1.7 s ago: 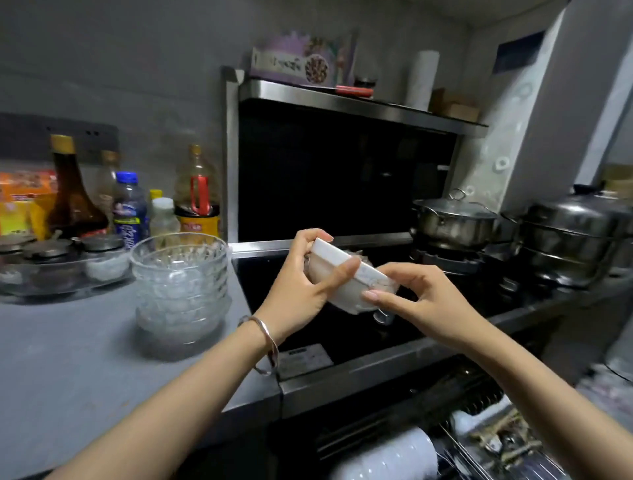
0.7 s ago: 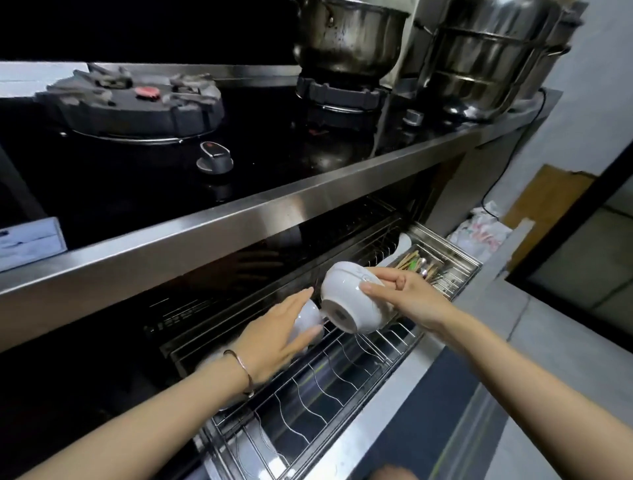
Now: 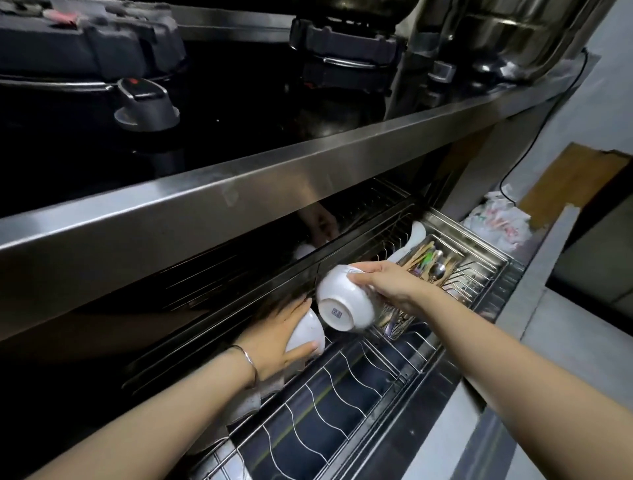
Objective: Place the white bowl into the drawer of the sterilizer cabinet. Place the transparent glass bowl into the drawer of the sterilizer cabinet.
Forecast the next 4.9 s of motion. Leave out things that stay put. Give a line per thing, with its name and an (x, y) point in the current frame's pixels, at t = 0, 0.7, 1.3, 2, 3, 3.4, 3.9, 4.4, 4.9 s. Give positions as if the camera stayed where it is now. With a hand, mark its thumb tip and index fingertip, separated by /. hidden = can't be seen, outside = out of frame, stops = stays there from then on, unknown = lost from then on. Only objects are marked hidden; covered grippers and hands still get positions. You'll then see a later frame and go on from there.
white ceramic bowl: (348, 298) (322, 318) (320, 316) (314, 330) stops
left hand: (318, 338)/(311, 292) (310, 360)/(303, 304) (309, 359)/(306, 308) (365, 397)/(356, 222) unknown
right hand: (348, 276)/(339, 272) (317, 297)/(311, 297) (320, 306)/(320, 308) (390, 214)/(371, 158) unknown

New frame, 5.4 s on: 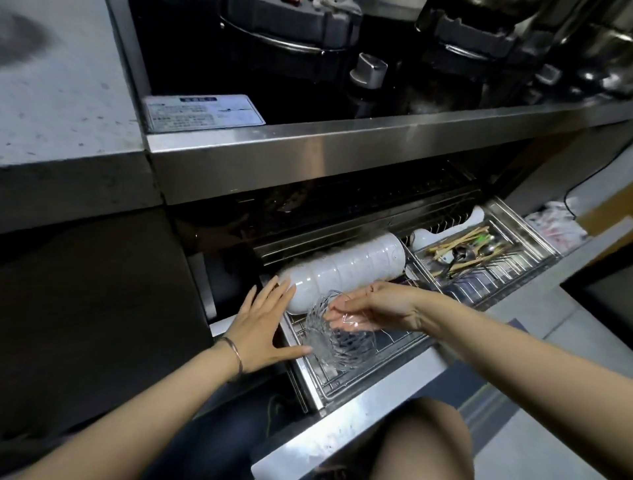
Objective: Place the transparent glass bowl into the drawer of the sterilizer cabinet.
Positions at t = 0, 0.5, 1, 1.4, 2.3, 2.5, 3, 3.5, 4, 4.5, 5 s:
patterned clear glass bowl: (339, 332) (326, 348) (323, 350) (327, 354) stops
patterned clear glass bowl: outside outside outside outside outside outside outside hidden hidden (440, 178) (393, 300)
right hand: (340, 311)/(330, 314) (316, 322)/(311, 331) (314, 324)/(318, 334) (343, 296)/(342, 292) unknown

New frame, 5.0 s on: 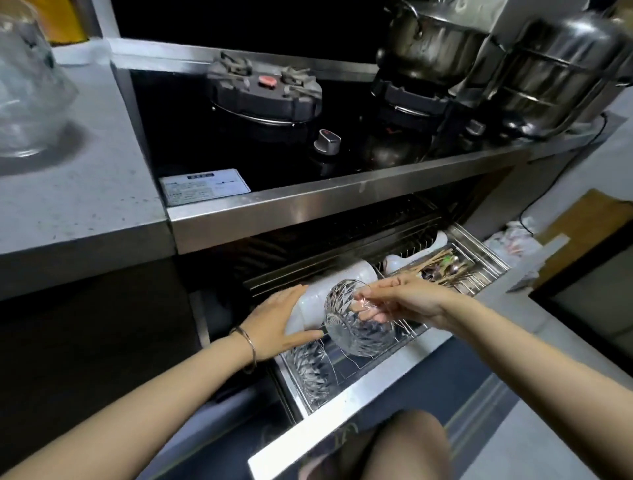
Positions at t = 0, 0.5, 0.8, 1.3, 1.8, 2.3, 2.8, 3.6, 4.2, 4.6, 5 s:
patterned clear glass bowl: (358, 318) (342, 343) (327, 352) (323, 355) (333, 350) stops
patterned clear glass bowl: (20, 64) (20, 64) (20, 64) (20, 64) (20, 64) (20, 64) (20, 64) outside outside (351, 68) (415, 238)
left hand: (323, 334)/(308, 282) (316, 366)/(295, 307) (316, 367)/(294, 306) (316, 367)/(295, 308) (319, 348)/(302, 295) (321, 186)/(317, 129) outside outside outside (352, 10)/(329, 25) (403, 225)/(383, 210)
right hand: (361, 295)/(351, 299) (343, 318)/(338, 325) (326, 328)/(321, 335) (323, 333)/(325, 340) (346, 304)/(342, 296) (353, 147)/(348, 107) (48, 13)/outside outside outside (368, 85)/(345, 67) (421, 228)/(407, 224)

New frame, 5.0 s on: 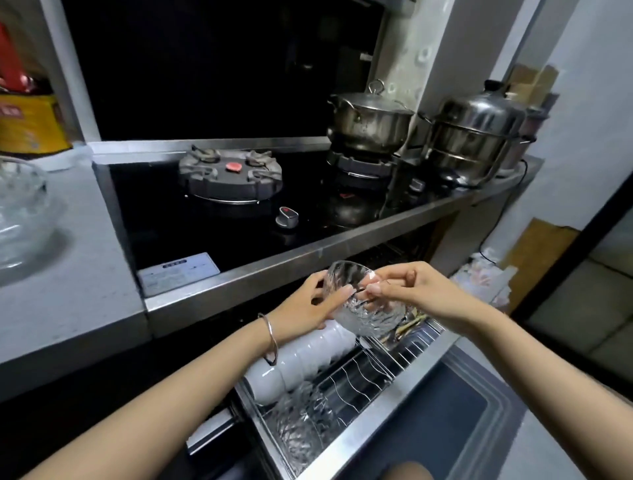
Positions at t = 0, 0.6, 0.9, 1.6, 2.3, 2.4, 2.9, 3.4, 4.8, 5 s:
patterned clear glass bowl: (364, 299) (349, 366) (338, 382) (323, 399) (330, 395) stops
patterned clear glass bowl: (14, 198) (14, 198) (14, 198) (14, 198) (14, 198) (14, 198) (14, 198) (14, 198) (170, 149) (267, 200)
left hand: (353, 289)/(341, 272) (317, 395)/(299, 348) (313, 411)/(294, 357) (314, 410)/(292, 358) (321, 390)/(301, 346) (328, 370)/(311, 327) (234, 239)/(222, 179) outside (142, 134)/(128, 111) (253, 175)/(246, 167)
right hand: (367, 290)/(357, 286) (344, 350)/(342, 354) (331, 363)/(331, 372) (323, 381)/(320, 387) (338, 331)/(336, 325) (349, 312)/(346, 300) (259, 219)/(256, 187) (36, 195)/(49, 145) (161, 142)/(155, 136) (267, 199)/(254, 195)

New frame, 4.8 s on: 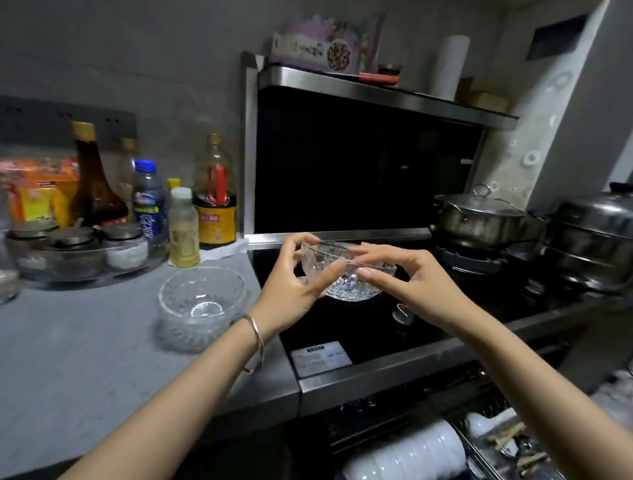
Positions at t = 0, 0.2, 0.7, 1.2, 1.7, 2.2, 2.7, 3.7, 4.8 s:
patterned clear glass bowl: (346, 270) (419, 314) (505, 414) (490, 479) outside outside outside stops
patterned clear glass bowl: (203, 300) (203, 300) (203, 300) (203, 300) (203, 300) (203, 300) (203, 300) (203, 300) (213, 270)
left hand: (341, 266)/(322, 243) (413, 297)/(393, 281) (488, 407)/(460, 370) outside/(426, 458) outside/(418, 469) outside/(419, 470) outside/(424, 467) (306, 308)/(289, 247) (210, 288)/(191, 255)
right hand: (356, 274)/(344, 264) (424, 319)/(409, 311) (509, 401)/(498, 404) (479, 455)/(483, 466) outside outside (454, 474)/(458, 475) (332, 313)/(333, 269) (223, 290)/(233, 262)

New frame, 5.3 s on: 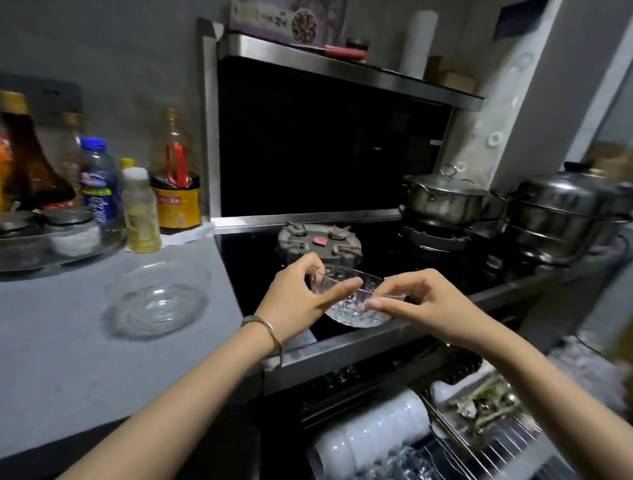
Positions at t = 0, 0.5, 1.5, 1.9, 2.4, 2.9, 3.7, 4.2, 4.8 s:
patterned clear glass bowl: (356, 296) (468, 412) (437, 461) (434, 464) (443, 465) (443, 465) hidden hidden hidden
clear glass bowl: (159, 298) (159, 298) (159, 298) (159, 298) (159, 298) (159, 298) (159, 298) (169, 294) (272, 278)
left hand: (356, 286)/(317, 284) (463, 398)/(443, 391) outside/(393, 425) outside/(396, 426) (424, 477)/(399, 427) (436, 361)/(427, 319) (150, 315)/(135, 271) (151, 315)/(135, 304) (270, 278)/(241, 278)
right hand: (367, 307)/(362, 309) (470, 411)/(463, 415) (429, 439)/(431, 451) (423, 449)/(427, 459) (437, 432)/(437, 435) (445, 344)/(437, 326) (188, 315)/(191, 279) (176, 314)/(186, 308) (286, 289)/(289, 293)

